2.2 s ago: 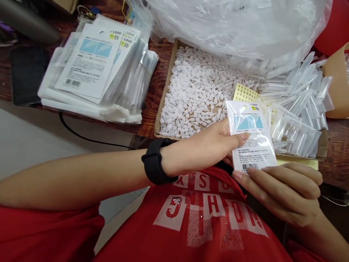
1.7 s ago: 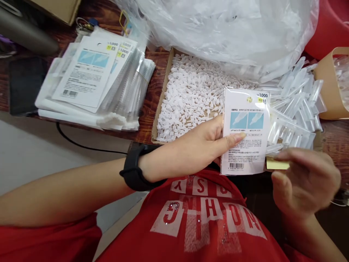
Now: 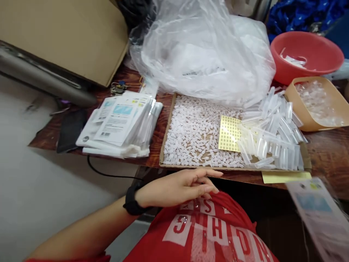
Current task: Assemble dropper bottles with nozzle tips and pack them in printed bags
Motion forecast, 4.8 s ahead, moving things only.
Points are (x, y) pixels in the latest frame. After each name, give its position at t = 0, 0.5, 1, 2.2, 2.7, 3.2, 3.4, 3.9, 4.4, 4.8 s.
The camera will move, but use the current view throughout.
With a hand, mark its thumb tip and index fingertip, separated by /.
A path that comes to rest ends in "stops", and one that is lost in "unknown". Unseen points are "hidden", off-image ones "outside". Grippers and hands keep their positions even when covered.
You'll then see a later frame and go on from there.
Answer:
translucent dropper bottle: hidden hidden hidden (197, 133) (204, 146) (204, 141) (210, 142) (216, 157) (219, 159) hidden
small white nozzle tip: hidden hidden hidden hidden (210, 142) (223, 145) (228, 146) (224, 155) hidden hidden
left hand: (215, 187)/(223, 176) (198, 176)/(212, 174) (221, 48)/(220, 59) (200, 125)/(204, 125) (204, 139)/(205, 141) (206, 137)/(205, 139) (207, 137)/(207, 137) (214, 158)/(224, 158) (218, 161)/(224, 163) (237, 127)/(243, 121)

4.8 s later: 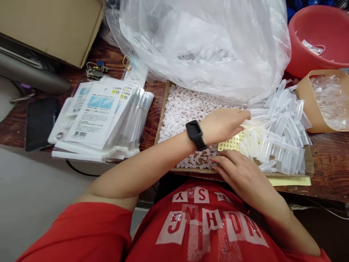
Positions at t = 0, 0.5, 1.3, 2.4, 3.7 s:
translucent dropper bottle: hidden hidden (229, 146) (235, 176) (191, 153)
translucent dropper bottle: hidden (248, 152) (250, 145) (242, 181) (198, 153)
left hand: (240, 127)/(248, 120) (232, 127)/(233, 121) (241, 156)/(235, 147) (257, 176)/(250, 194) (203, 147)/(206, 152)
right hand: (218, 168)/(212, 161) (253, 147)/(249, 137) (245, 151)/(245, 145) (280, 151)/(266, 147) (221, 165)/(217, 167)

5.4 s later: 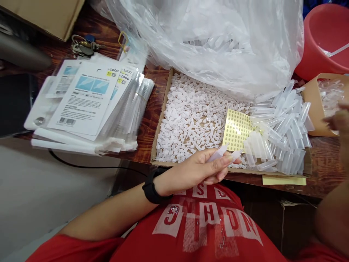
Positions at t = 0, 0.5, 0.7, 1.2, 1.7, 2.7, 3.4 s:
translucent dropper bottle: (216, 156) (210, 157) (214, 156) (228, 183) (226, 186) (229, 184) (229, 181)
translucent dropper bottle: (229, 159) (219, 161) (225, 158) hidden hidden hidden hidden
clear pointed bottle cap: hidden hidden hidden (251, 177) (248, 183) (243, 186) hidden
left hand: (237, 157)/(238, 172) (225, 145)/(235, 163) (232, 157)/(228, 170) (244, 200)/(230, 189) (241, 204)/(228, 191) (235, 195)/(224, 188) (229, 185)/(219, 186)

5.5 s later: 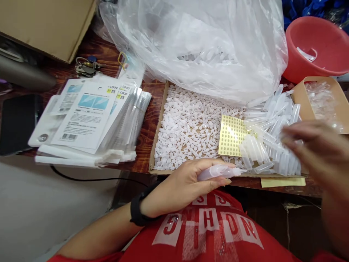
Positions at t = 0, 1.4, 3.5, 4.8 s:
printed retail bag with card: (87, 116) (87, 116) (87, 116) (160, 99)
translucent dropper bottle: (212, 174) (215, 200) (202, 143) (230, 152)
translucent dropper bottle: (225, 172) (224, 185) (204, 136) (234, 146)
left hand: (230, 180)/(234, 171) (213, 191)/(226, 182) outside/(13, 89) (140, 98)/(141, 63)
right hand: (290, 143)/(287, 128) (231, 193)/(234, 187) (204, 150)/(207, 139) (238, 162)/(244, 152)

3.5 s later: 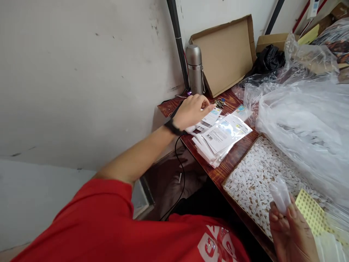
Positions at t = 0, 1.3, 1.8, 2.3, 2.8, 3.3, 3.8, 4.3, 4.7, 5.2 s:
printed retail bag with card: (224, 133) (291, 159) (294, 164) (288, 169) (290, 160) (296, 168) (281, 177) (290, 205) (292, 219) (293, 216)
translucent dropper bottle: (278, 198) (310, 231) (312, 232) (312, 235) (307, 234) (310, 232) (301, 226) hidden hidden hidden
translucent dropper bottle: (284, 194) (318, 229) (320, 232) (321, 235) (316, 234) (323, 235) (308, 228) hidden hidden hidden
left hand: (216, 109)/(210, 111) (303, 163)/(308, 147) (313, 174)/(306, 152) (296, 170)/(299, 158) (312, 175)/(305, 152) (317, 230)/(314, 199) (304, 236)/(303, 210) (303, 260)/(316, 227) (287, 260)/(313, 232) (315, 241)/(318, 228)
right hand: (283, 206)/(281, 197) (327, 252)/(328, 247) (326, 249)/(327, 244) (319, 249)/(330, 251) (314, 251)/(329, 255) (316, 242)/(329, 243) (296, 238)/(326, 230) (299, 251)/(315, 234) (297, 256)/(297, 227) (299, 254)/(302, 228)

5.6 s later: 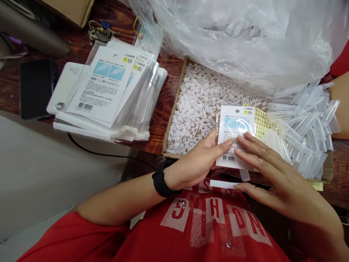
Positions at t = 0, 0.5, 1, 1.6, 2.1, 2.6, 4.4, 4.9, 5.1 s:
printed retail bag with card: (236, 138) (236, 142) (234, 138) (234, 139) (242, 137) (241, 126) (243, 124) (240, 143) (236, 147)
white adhesive backing strip: (225, 185) (235, 189) (232, 185) (230, 184) (238, 188) (235, 175) outside hidden hidden
left hand: (239, 139)/(242, 129) (242, 141)/(242, 134) (242, 143)/(240, 134) (240, 142)/(239, 129) (242, 158)/(238, 127) (238, 152)/(240, 116) (240, 147)/(242, 126) (235, 160)/(241, 139) (229, 166)/(237, 144)
right hand: (241, 183)/(234, 153) (241, 172)/(237, 148) (239, 154)/(231, 143) (238, 159)/(233, 143) (252, 160)/(252, 148) (248, 161)/(250, 153) (316, 118)/(310, 101) (266, 169)/(255, 171) (259, 173)/(251, 171)

